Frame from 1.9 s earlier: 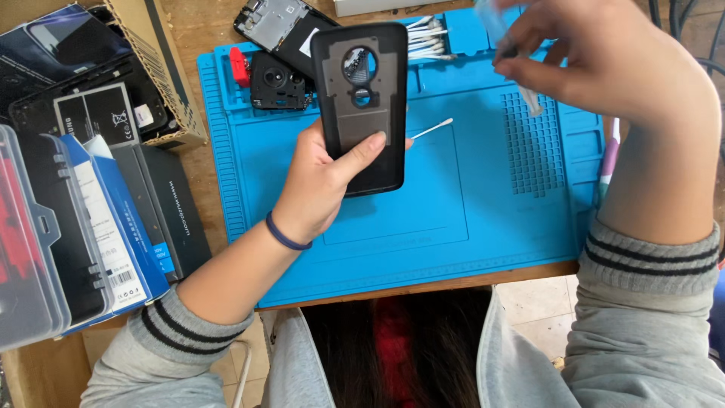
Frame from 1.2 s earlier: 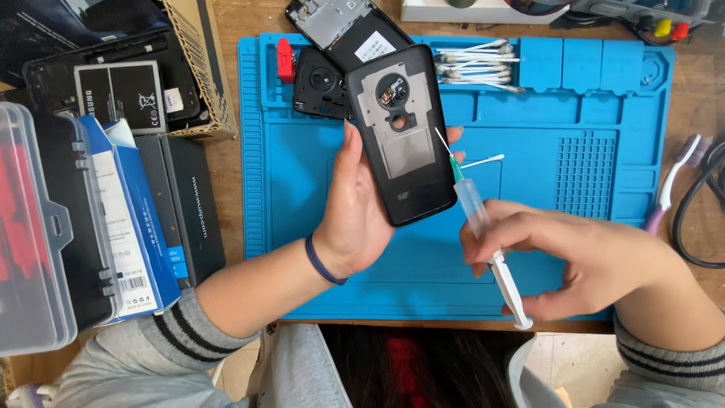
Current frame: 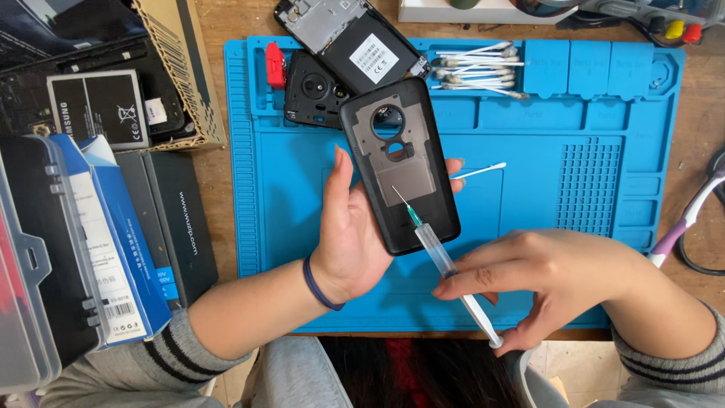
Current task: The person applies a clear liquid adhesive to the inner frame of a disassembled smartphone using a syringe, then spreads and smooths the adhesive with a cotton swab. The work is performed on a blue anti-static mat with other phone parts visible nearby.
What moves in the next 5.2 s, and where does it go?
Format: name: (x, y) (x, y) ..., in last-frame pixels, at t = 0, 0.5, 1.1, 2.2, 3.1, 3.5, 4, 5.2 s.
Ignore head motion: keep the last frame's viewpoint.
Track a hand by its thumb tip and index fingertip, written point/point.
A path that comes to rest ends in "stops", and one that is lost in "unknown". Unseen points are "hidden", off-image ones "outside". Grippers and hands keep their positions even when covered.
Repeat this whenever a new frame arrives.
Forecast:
black phone back cover: (400, 165) (401, 167) (395, 165) (391, 164) (397, 169) (397, 168) (394, 165) (433, 195)
clear syringe with green needle hub: (452, 275) (454, 280) (467, 295) (470, 273) (477, 276) (476, 286) (494, 317) (478, 281)
left hand: (342, 156)/(431, 144) (345, 156)/(428, 144) (336, 154)/(419, 135) (336, 155)/(416, 135) (343, 156)/(424, 138) (342, 156)/(423, 138) (338, 154)/(420, 137) (383, 173)/(464, 179)
right hand: (494, 358)/(442, 302) (498, 364)/(446, 307) (520, 386)/(454, 321) (510, 366)/(458, 297) (517, 367)/(463, 306) (520, 378)/(461, 311) outside/(474, 340) (526, 377)/(465, 307)

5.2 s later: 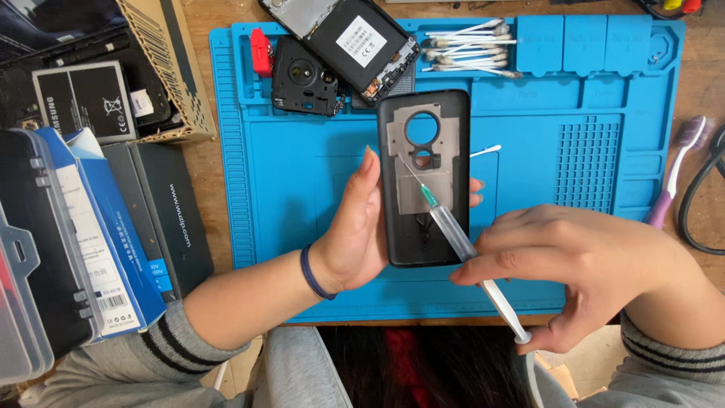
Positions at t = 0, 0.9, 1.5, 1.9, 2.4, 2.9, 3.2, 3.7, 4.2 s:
black phone back cover: (425, 178) (406, 163) (403, 160) (400, 160) (401, 160) (404, 160) (406, 160) (413, 165) (420, 171)
clear syringe with green needle hub: (472, 263) (481, 240) (482, 278) (481, 260) (480, 258) (482, 244) (484, 250) (478, 242) (488, 250)
left hand: (371, 156)/(457, 161) (365, 150)/(443, 146) (360, 150)/(437, 142) (355, 147)/(436, 143) (358, 148)/(437, 145) (360, 148)/(438, 140) (362, 150)/(439, 141) (370, 153)/(448, 156) (372, 156)/(456, 161)
right hand: (521, 358)/(459, 289) (511, 343)/(464, 262) (542, 381)/(468, 310) (570, 386)/(470, 284) (561, 369)/(468, 280) (543, 345)/(471, 267) (548, 344)/(473, 275) (543, 341)/(465, 261) (564, 354)/(478, 282)

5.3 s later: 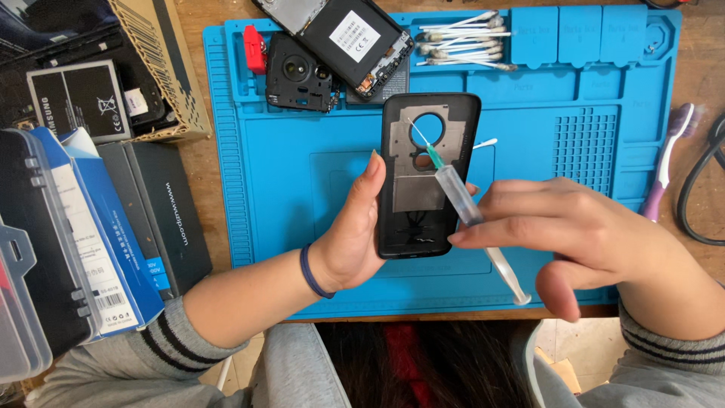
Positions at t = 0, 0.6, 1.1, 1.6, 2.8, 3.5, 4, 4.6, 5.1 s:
black phone back cover: (423, 176) (420, 171) (412, 166) (412, 166) (409, 164) (410, 164) (412, 165) (434, 178) (435, 180)
clear syringe with green needle hub: (475, 222) (485, 210) (492, 217) (510, 247) (565, 316) (588, 250) (590, 246) (584, 222) (524, 220)
left hand: (377, 164)/(454, 177) (373, 158)/(453, 166) (363, 152)/(447, 154) (363, 151)/(446, 151) (362, 150)/(443, 147) (364, 148)/(445, 146) (365, 148)/(448, 151) (389, 161)/(465, 160) (392, 167)/(452, 165)
right hand: (556, 314)/(459, 244) (560, 297)/(470, 231) (567, 297)/(474, 230) (597, 315)/(495, 264) (714, 322)/(538, 341) (590, 301)/(582, 272) (587, 271)/(575, 258) (573, 256)/(550, 215) (509, 250)/(496, 215)

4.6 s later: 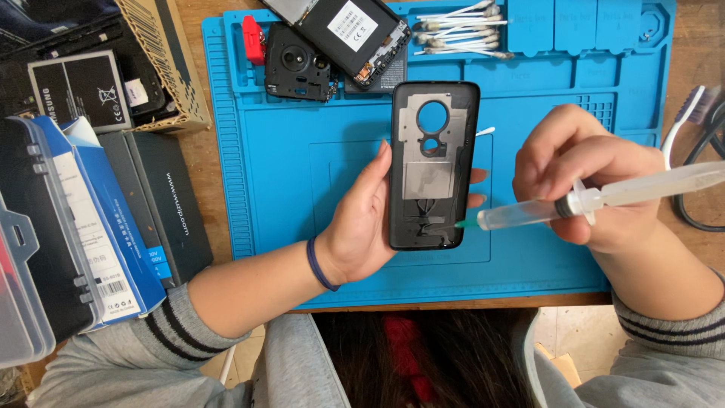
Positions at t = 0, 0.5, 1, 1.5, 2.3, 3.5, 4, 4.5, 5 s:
black phone back cover: (432, 165) (433, 168) (440, 171) (444, 178) (453, 186) (439, 166) (431, 158) (428, 153) (420, 147)
clear syringe with green needle hub: (579, 203) (520, 202) (492, 169) (537, 130) (604, 98) (607, 132) (608, 123) (591, 138) (563, 151)
left hand: (387, 149)/(463, 148) (390, 156)/(450, 154) (397, 160)/(459, 181) (408, 168)/(477, 172) (417, 179)/(477, 175) (396, 157)/(463, 150) (381, 148)/(450, 134) (382, 148)/(444, 127) (374, 144)/(435, 121)
right hand: (568, 236)/(546, 198) (506, 231)/(493, 198) (480, 202)/(460, 161) (521, 161)/(511, 115) (585, 122)/(580, 83) (569, 148)/(601, 107) (573, 136)/(606, 99) (552, 148)/(575, 113) (527, 165)/(552, 127)

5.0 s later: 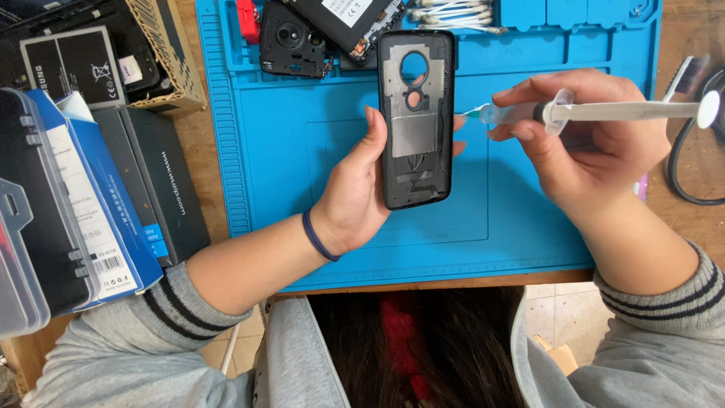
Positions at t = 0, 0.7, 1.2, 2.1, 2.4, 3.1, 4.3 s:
black phone back cover: (417, 119) (408, 113) (402, 115) (430, 127) (449, 155) (434, 140) (419, 130)
clear syringe with green needle hub: (558, 112) (544, 136) (544, 145) (656, 81) (673, 88) (653, 165) (612, 205)
left hand: (371, 114)/(431, 94) (380, 119)/(421, 93) (384, 125)/(419, 111) (434, 178)/(414, 93) (438, 212)/(439, 104) (437, 204)/(421, 104) (439, 200)/(402, 97)
right hand: (523, 129)/(547, 88) (509, 143)/(516, 109) (508, 153)/(517, 118) (695, 100)/(686, 57) (717, 129)/(663, 69) (707, 193)/(645, 149) (575, 220)/(604, 184)

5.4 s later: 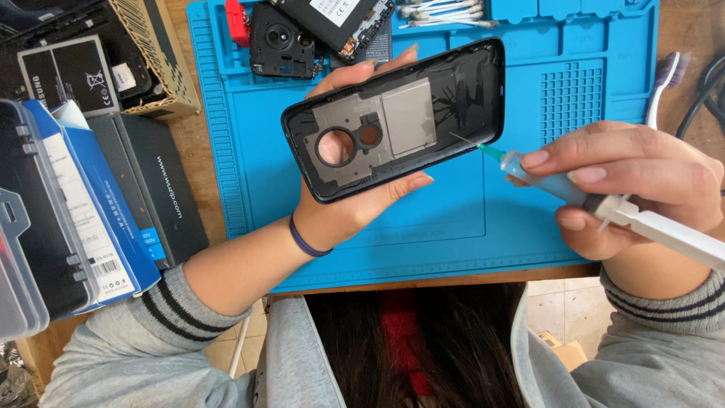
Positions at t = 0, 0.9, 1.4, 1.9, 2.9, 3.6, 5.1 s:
black phone back cover: (395, 120) (393, 119) (393, 121) (393, 122) (406, 129) (412, 132) (416, 139)
clear syringe with green needle hub: (604, 206) (624, 189) (648, 160) (658, 136) (601, 165) (576, 175) (603, 147)
left hand: (424, 186)/(373, 80) (422, 185)/(369, 82) (422, 186)/(371, 81) (421, 186)/(373, 82) (424, 193)/(388, 84) (429, 196)/(397, 86) (433, 209)/(399, 101)
right hand: (574, 221)/(586, 180) (597, 203)/(604, 163) (630, 173)/(630, 136) (647, 154)/(648, 115) (571, 191)/(559, 149) (546, 197)/(538, 164) (579, 171)/(570, 138)

